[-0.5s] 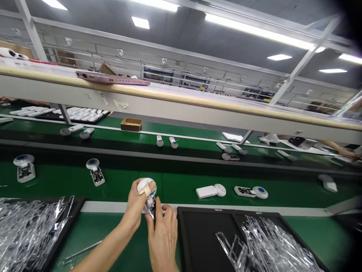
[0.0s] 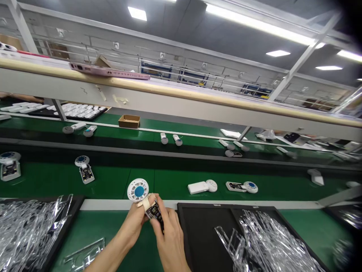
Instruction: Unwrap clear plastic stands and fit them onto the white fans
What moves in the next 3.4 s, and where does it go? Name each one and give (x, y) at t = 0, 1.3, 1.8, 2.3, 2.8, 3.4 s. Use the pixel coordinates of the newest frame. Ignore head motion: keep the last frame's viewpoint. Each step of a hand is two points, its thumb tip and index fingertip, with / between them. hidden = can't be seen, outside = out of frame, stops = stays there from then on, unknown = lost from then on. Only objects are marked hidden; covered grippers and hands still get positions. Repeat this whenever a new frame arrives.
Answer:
white handheld fan: (145, 200) (111, 169) stops
white handheld fan: (203, 187) (203, 187) (176, 184) (175, 184) (154, 192) (141, 208)
clear plastic stand: (154, 214) (112, 173) stops
clear plastic stand: hidden (140, 257) (161, 233) (184, 207) (157, 208) (160, 209)
left hand: (155, 195)/(157, 196) (146, 174)/(145, 170) (189, 197)/(192, 184) (165, 170)/(168, 169) (151, 179)/(152, 167) (157, 206)/(155, 196)
right hand: (157, 214)/(160, 198) (153, 271)/(146, 242) unknown

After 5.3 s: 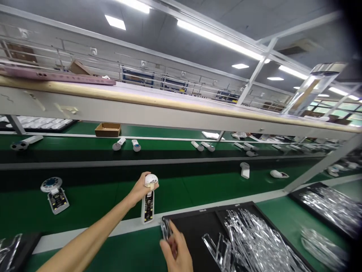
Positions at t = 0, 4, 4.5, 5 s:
left hand: (158, 187)/(153, 177) outside unknown

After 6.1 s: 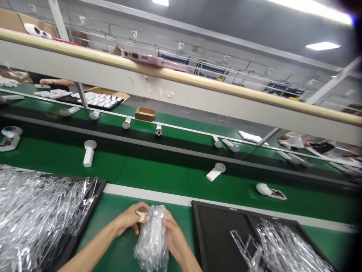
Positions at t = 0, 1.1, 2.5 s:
bundle of wrapped clear stands: (153, 239) (151, 259) (160, 255)
left hand: (152, 219)/(151, 212) (149, 238)/(153, 227) (145, 242)/(147, 250)
right hand: (164, 217)/(161, 208) (169, 223)/(162, 223) (185, 241)/(183, 254)

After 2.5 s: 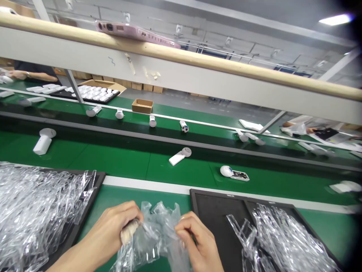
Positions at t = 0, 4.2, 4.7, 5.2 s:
white handheld fan: (180, 156) (119, 146) (117, 162) (113, 209)
bundle of wrapped clear stands: (154, 238) hidden hidden (131, 250)
right hand: (179, 226)/(176, 237) (109, 149)/(111, 145) unknown

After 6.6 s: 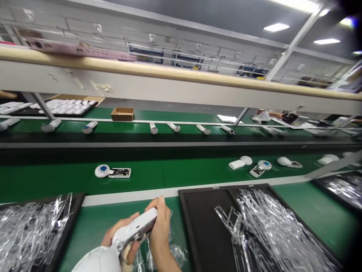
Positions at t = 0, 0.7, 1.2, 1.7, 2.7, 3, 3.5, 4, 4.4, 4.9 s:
white handheld fan: (122, 242) (101, 167) stops
white handheld fan: (113, 172) (106, 171) (102, 166) (121, 195) (135, 172) (46, 198) stops
clear plastic stand: (139, 230) (101, 172) stops
clear plastic stand: hidden (160, 208) (150, 206) (134, 203) (145, 182) (120, 176) stops
bundle of wrapped clear stands: (153, 255) (153, 255) (153, 255) (153, 255) (153, 255) (153, 255) (116, 270) hidden hidden hidden
clear plastic bag: hidden hidden hidden hidden (157, 224) (150, 226) (150, 232) (159, 223) hidden hidden
clear plastic bag: hidden hidden hidden hidden (131, 254) (131, 254) (129, 263) (127, 217) outside hidden
clear plastic bag: hidden hidden hidden hidden (166, 260) (166, 260) (166, 260) (166, 260) (166, 260) outside
left hand: (135, 230)/(128, 216) (109, 161)/(100, 158) (106, 159)/(94, 155) (139, 175)/(136, 172) (143, 173)/(141, 174) (126, 195)/(123, 195) (123, 231)/(124, 235) (119, 235)/(117, 244) (95, 225)/(89, 233) (112, 252)/(108, 256)
right hand: (161, 194)/(145, 210) (163, 217)/(162, 210) unknown

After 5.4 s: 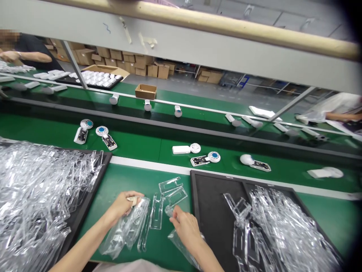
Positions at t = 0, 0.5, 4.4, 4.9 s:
white handheld fan: (187, 149) (187, 149) (187, 149) (110, 125)
white handheld fan: (205, 159) (205, 159) (133, 145) (139, 143)
clear plastic bag: (126, 227) (136, 188) hidden hidden
clear plastic bag: (180, 230) (171, 210) hidden hidden
left hand: (143, 198)/(142, 197) (133, 200)/(135, 204) unknown
right hand: (176, 218)/(174, 219) (183, 220)/(176, 221) (141, 139)/(144, 141) (147, 138)/(147, 140)

